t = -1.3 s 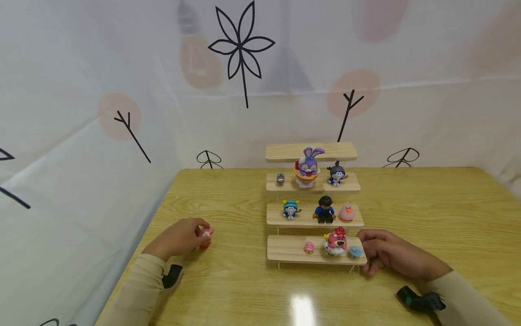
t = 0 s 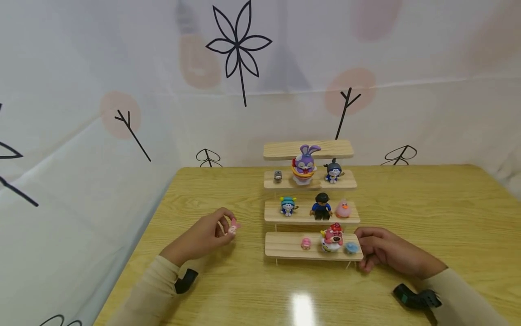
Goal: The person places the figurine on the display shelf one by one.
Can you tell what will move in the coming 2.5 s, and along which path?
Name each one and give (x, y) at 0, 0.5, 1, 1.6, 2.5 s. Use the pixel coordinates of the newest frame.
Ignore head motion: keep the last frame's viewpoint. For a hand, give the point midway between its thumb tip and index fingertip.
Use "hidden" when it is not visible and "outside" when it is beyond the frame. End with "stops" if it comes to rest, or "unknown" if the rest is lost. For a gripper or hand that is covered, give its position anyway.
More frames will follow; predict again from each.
small pink piglet figurine: (233, 228) (273, 235) (281, 238) stops
left hand: (243, 229) (284, 236) (291, 240) stops

